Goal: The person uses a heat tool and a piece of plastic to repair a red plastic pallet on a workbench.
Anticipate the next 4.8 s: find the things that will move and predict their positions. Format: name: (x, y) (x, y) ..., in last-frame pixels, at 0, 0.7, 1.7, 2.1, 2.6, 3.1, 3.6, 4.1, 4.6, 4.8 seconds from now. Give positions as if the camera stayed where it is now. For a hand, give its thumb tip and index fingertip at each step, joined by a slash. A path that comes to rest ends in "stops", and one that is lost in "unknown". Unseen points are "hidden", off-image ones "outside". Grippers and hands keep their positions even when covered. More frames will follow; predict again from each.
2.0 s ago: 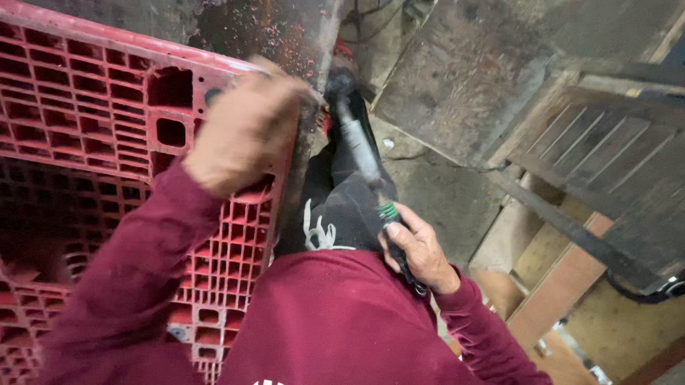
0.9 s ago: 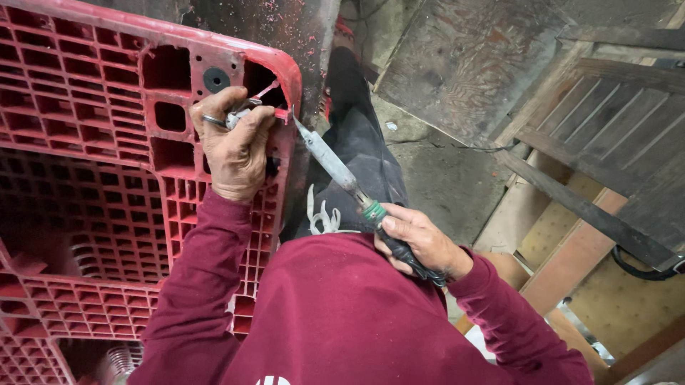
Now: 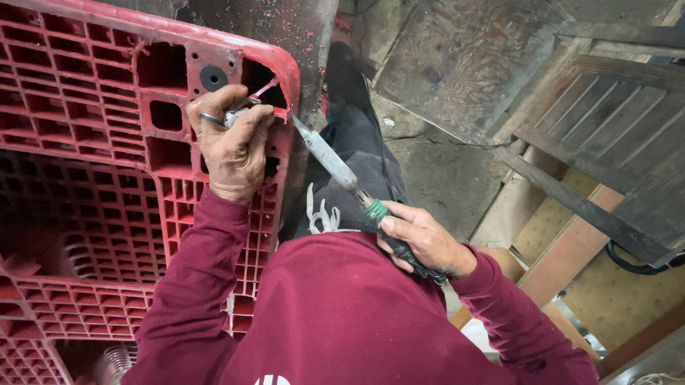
soldering iron with green and black handle: (364, 199) (360, 194) (359, 195) (370, 189) (366, 186) (367, 185) (378, 183) (380, 185) (388, 175) (385, 175)
right hand: (388, 218)/(364, 209) (382, 215)/(359, 206) (382, 220)/(362, 210) (391, 221)/(377, 194) (385, 214)/(372, 190) (385, 214)/(373, 189) (398, 214)/(388, 184) (399, 219)/(393, 185) (409, 210)/(405, 166) (406, 209)/(401, 164)

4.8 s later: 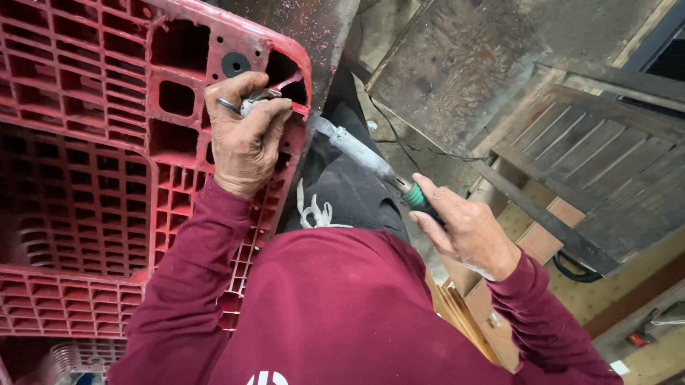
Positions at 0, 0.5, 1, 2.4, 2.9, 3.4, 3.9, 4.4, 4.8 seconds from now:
soldering iron with green and black handle: (399, 183) (388, 187) (385, 192) (362, 201) (363, 198) (362, 194) (368, 197) (363, 188) (369, 191)
right hand: (416, 217)/(416, 174) (403, 225)/(411, 178) (398, 231)/(408, 182) (381, 234)/(372, 208) (379, 230)/(370, 202) (378, 223)/(369, 198) (386, 229)/(375, 202) (382, 215)/(367, 193) (389, 212)/(367, 200)

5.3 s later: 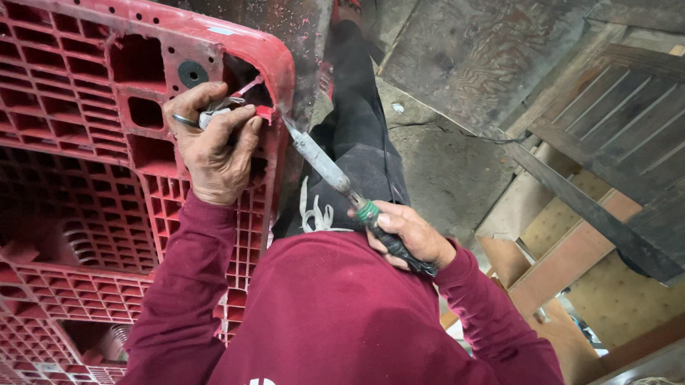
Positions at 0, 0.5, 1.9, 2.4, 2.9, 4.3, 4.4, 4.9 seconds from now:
soldering iron with green and black handle: (354, 198) (351, 199) (410, 131) (422, 146) (420, 144) (376, 134) (376, 133) (367, 88)
small silver metal tool: (215, 111) (215, 111) hidden hidden hidden (245, 153) (243, 153) (230, 82)
left hand: (261, 119)/(251, 112) (261, 121)/(249, 110) (293, 140)/(296, 99) (303, 158)/(292, 128) (312, 140)/(301, 122) (245, 131)/(249, 114) (243, 128)/(246, 114) (259, 122)/(246, 100)
right hand: (382, 214)/(351, 213) (374, 224)/(353, 213) (412, 183)/(425, 144) (420, 197)/(430, 159) (419, 189)/(428, 154) (379, 181)/(388, 142) (380, 178)/(390, 138) (379, 143)/(384, 97)

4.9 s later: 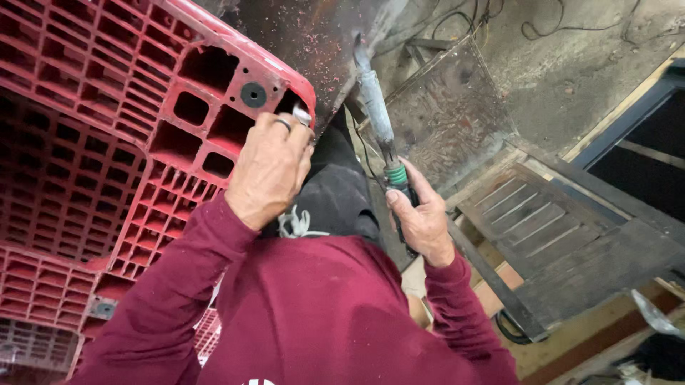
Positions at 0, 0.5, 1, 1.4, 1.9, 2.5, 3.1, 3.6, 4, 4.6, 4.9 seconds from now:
soldering iron with green and black handle: (389, 150) (385, 102) (457, 106) (391, 71) (380, 62) (364, 87) (375, 99) (368, 92) (369, 87) (334, 100) (344, 84)
small silver metal tool: (301, 115) (287, 128) (272, 140) (237, 173) (271, 174) (272, 171) (273, 172) (270, 170) (268, 172) (249, 177) (260, 183)
left hand: (310, 151)/(310, 133) (309, 139)/(303, 121) (249, 128)/(263, 130) (239, 166)/(233, 153) (295, 163)/(277, 158) (293, 159)/(282, 158) (295, 161)/(286, 160) (297, 160)/(285, 158) (295, 160)/(285, 162) (283, 163)/(276, 165) (285, 169)/(280, 171)
right hand: (389, 192)/(397, 160) (395, 152)/(397, 112) (467, 179)/(471, 126) (459, 106)/(434, 63) (446, 43)/(417, 15) (405, 60)/(391, 78) (412, 74)/(414, 92) (400, 64)/(393, 87) (402, 59)/(402, 82) (364, 82)/(407, 91) (372, 61)/(381, 87)

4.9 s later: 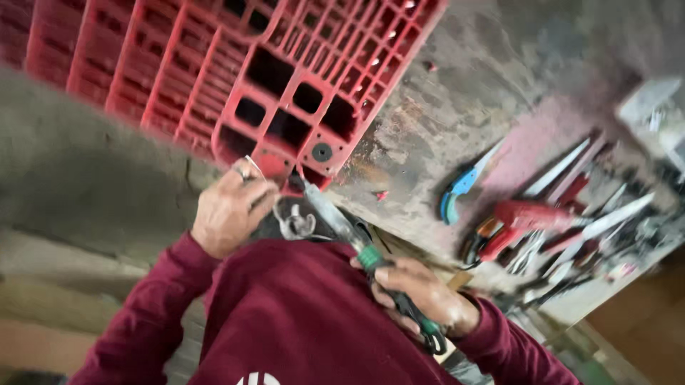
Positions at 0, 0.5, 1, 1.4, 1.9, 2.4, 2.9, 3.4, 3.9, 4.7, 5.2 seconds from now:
soldering iron with green and black handle: (361, 246) (359, 247) (360, 248) (364, 251) (358, 253) (355, 253) (353, 253) (352, 253) (366, 258) (351, 261) (360, 251)
small silver metal tool: (254, 168) (254, 179) (254, 180) (253, 181) (253, 181) (251, 181) (249, 194) (260, 216) (261, 208) stops
right hand: (385, 274)/(360, 268) (382, 269)/(354, 265) (380, 267)/(351, 266) (388, 269)/(359, 265) (379, 274)/(351, 273) (378, 277)/(349, 274) (374, 277)/(345, 273) (370, 275)/(342, 271) (389, 284)/(390, 298) (366, 297)/(351, 282) (377, 287)/(354, 260)

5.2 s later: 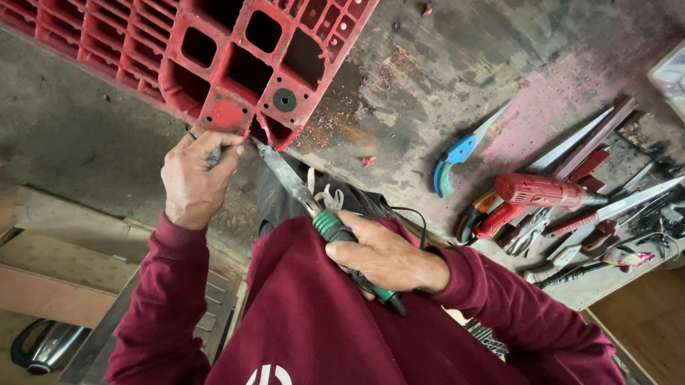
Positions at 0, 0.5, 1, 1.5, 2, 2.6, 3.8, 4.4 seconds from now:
soldering iron with green and black handle: (317, 212) (335, 193) (316, 201) (306, 201) (303, 195) (307, 191) (302, 192) (305, 196)
small silver metal tool: (213, 156) (207, 156) (203, 155) (199, 154) (194, 153) (199, 147) stops
small red plastic piece: (246, 137) (243, 139) (235, 139) (234, 137) (234, 137) (233, 137) (235, 135) (228, 137)
left hand: (237, 148)/(235, 138) (236, 149)/(229, 140) (228, 149)/(227, 141) (222, 147)/(220, 138) (224, 148)/(224, 138) (224, 148)/(219, 136) (223, 149)/(222, 140) (216, 155)/(212, 149)
right hand: (330, 252)/(312, 223) (366, 238)/(365, 178) (339, 251)/(347, 215) (332, 251)/(335, 197) (334, 253)/(329, 191) (342, 248)/(331, 184) (326, 248)/(324, 188) (341, 257)/(348, 242)

